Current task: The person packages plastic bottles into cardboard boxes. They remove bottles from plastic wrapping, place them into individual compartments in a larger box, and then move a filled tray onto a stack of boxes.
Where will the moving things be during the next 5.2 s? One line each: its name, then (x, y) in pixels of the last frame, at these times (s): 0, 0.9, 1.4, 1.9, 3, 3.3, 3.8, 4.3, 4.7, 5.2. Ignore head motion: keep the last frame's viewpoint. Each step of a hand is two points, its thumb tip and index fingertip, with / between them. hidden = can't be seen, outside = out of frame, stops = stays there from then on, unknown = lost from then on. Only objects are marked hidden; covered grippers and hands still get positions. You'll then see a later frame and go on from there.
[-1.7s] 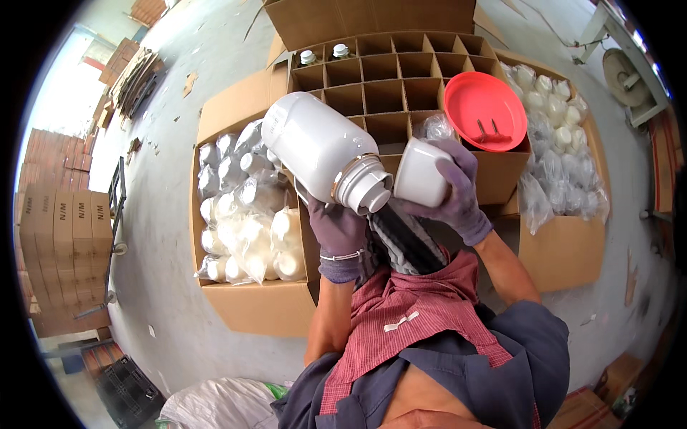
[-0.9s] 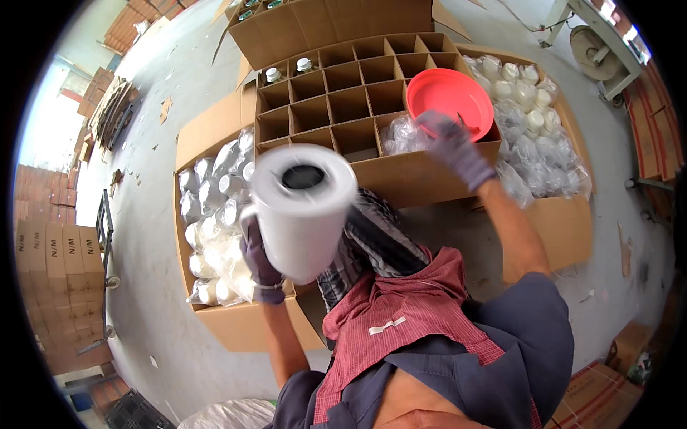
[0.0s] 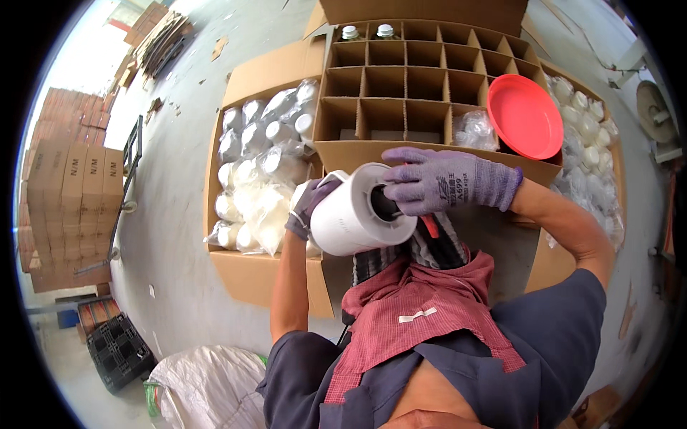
white thermos jug: (359, 212) (394, 222) (403, 257) (403, 257) (403, 257) (403, 257) (400, 260) (281, 206) (300, 158) (305, 223)
white cup lid: hidden (351, 163) (395, 204) (395, 204) (395, 204) (395, 204) (390, 208) (252, 235) hidden hidden
red two-pronged wrench: (426, 221) (528, 117) (531, 125) stops
clear plastic bag: (474, 130) (474, 130) (476, 127) (434, 125) (357, 134) (373, 172) (391, 238) (264, 213) (296, 156) (305, 221)
left hand: (335, 180)/(345, 185) (379, 216)/(385, 183) (337, 198)/(329, 169) (401, 118)/(405, 116) (326, 137)/(335, 127) (345, 212)/(358, 211) (379, 251)/(369, 246) (312, 242)/(314, 232) (326, 176)/(323, 179) (347, 233)/(340, 231)
right hand: (418, 202)/(407, 201) (521, 124)/(523, 114) (470, 135)/(474, 131) (441, 95)/(436, 89) (404, 133)/(404, 115) (441, 180)/(442, 169) (455, 292)/(451, 288) (329, 182)/(314, 171) (334, 184)/(330, 176) (341, 202)/(343, 192)

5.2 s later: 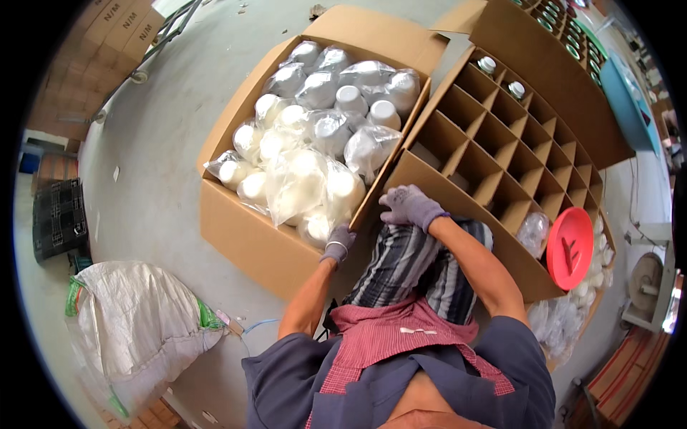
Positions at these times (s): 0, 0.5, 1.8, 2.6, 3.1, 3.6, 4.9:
white thermos jug: (384, 119) (384, 119) (330, 155) (421, 256) (424, 295) (430, 300) (425, 344)
white cup lid: (383, 112) (383, 112) (385, 176) (570, 226) (589, 238) stops
white round base cap with black center: hidden hidden hidden hidden (459, 283) (464, 291) (493, 369)
open cardboard box of thermoses: (315, 145) (296, 175) (284, 182) stops
left hand: (356, 234)/(349, 227) (324, 274)/(320, 264) (355, 201)/(348, 198) (389, 288)/(398, 281) (440, 244)/(454, 250) (446, 258)/(457, 262) (433, 317)/(442, 304)
right hand: (384, 215)/(387, 203) (392, 208)/(392, 189) (380, 208)/(419, 165) (561, 237)/(585, 222) (455, 308)/(454, 296) (483, 273)/(479, 251) (479, 391)/(484, 342)

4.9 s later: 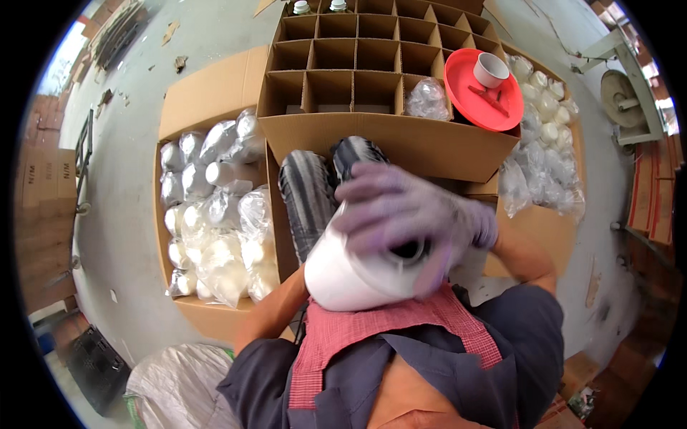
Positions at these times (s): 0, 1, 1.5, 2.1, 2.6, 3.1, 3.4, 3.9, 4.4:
white thermos jug: (360, 266) (343, 225) (357, 219) (344, 210) (347, 205) (347, 205) (347, 205) (344, 227) (314, 223)
white round base cap with black center: (399, 249) (360, 184) (402, 174) (462, 77) (472, 89) stops
silver glass flask liner: (338, 6) (338, 6) (338, 6) (338, 6) (342, 5) outside (334, 55) (296, 189) (342, 208)
left hand: (368, 238)/(372, 221) (356, 226)/(363, 214) (330, 214)/(340, 206) (368, 235)/(375, 234) (270, 194)/(286, 195) (291, 96)/(292, 85) (321, 93)/(277, 48) (291, 194)/(269, 156) (313, 239)/(305, 207)
right hand: (420, 287)/(363, 223) (380, 233)/(355, 136) (405, 236)/(373, 138) (446, 88)/(466, 62) (343, 21)/(346, 5) outside (386, 59)/(368, 59) (403, 203)/(394, 173) (352, 254)/(321, 167)

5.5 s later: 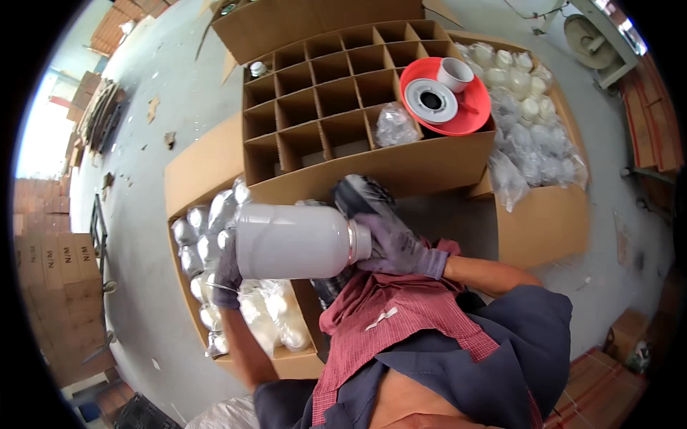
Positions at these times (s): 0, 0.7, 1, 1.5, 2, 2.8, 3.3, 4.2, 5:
white thermos jug: (297, 242) (351, 259) (349, 256) (343, 257) (343, 257) (347, 256) (356, 271) (381, 257) (364, 235)
white round base cap with black center: (430, 101) (422, 96) (426, 93) (323, 144) (276, 151) (322, 209) (339, 249) (416, 242) (399, 206)
left hand: (270, 247)/(268, 230) (338, 216)/(326, 214) (336, 171)/(331, 158) (272, 145)/(321, 126) (250, 165)/(279, 140) (334, 252)/(341, 213) (345, 282)/(353, 243) (354, 252)/(353, 234) (330, 227)/(334, 211)
right hand: (362, 262)/(357, 219) (436, 90)/(438, 96) (424, 104)/(426, 95) (355, 108)/(351, 90) (315, 158)/(300, 139) (344, 184)/(344, 194) (328, 224)/(321, 220) (412, 220)/(390, 204) (410, 190)/(360, 189)

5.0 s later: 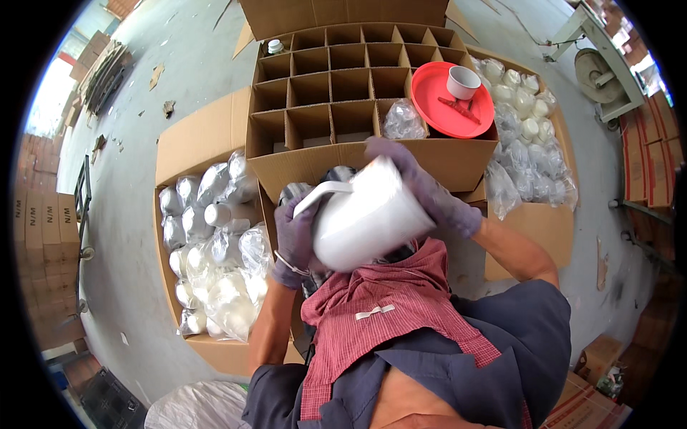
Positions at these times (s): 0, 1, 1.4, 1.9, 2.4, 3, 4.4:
red two-pronged wrench: (459, 108) (459, 108) (444, 108) (402, 188) (397, 99) hidden (433, 113)
white thermos jug: (365, 218) (352, 195) (333, 200) (344, 220) (325, 187) (289, 146) (363, 252)
white cup lid: (464, 83) (464, 83) (464, 83) (464, 83) (464, 83) (436, 87) (334, 205)
white round base cap with black center: (406, 191) (377, 157) (348, 161) (367, 190) (344, 145) hidden hidden
left hand: (330, 207)/(336, 191) (299, 194)/(305, 182) (283, 202)/(295, 194) (301, 200)/(314, 198) (272, 199)/(276, 187) (315, 180)/(290, 160) (279, 234)/(280, 219)
right hand: (419, 176)/(368, 169) (386, 129)/(384, 111) (449, 113)/(449, 109) (406, 190)/(394, 181) (397, 118)/(400, 115) (437, 112)/(443, 98) (328, 208)/(310, 192)

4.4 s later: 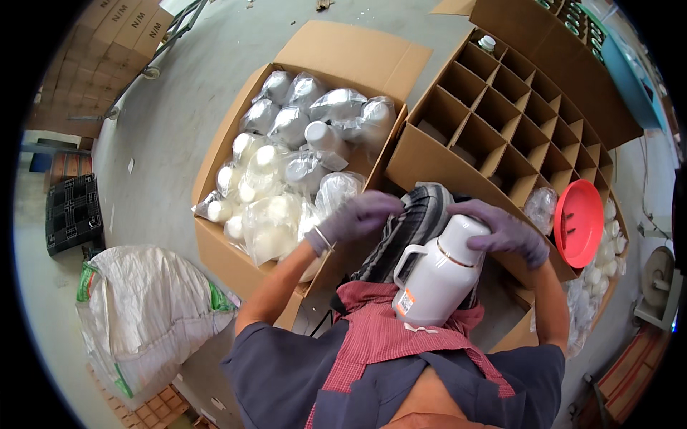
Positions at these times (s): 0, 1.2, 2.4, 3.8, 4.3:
white thermos jug: (438, 282) (348, 156) stops
white cup lid: (464, 238) (442, 232) stops
clear plastic bag: (377, 118) (468, 92) (424, 267) (348, 153) (348, 153)
white cup lid: (318, 134) (318, 134) (318, 134) (311, 133) (333, 113)
left hand: (386, 213)/(400, 202) (426, 142)/(431, 138) (396, 256)/(400, 239) (316, 146)/(312, 146) (307, 148)/(302, 146)
right hand: (465, 243)/(452, 209) (482, 124)/(484, 95) (439, 329)/(440, 321) (376, 196)/(372, 187) (346, 156)/(354, 128)

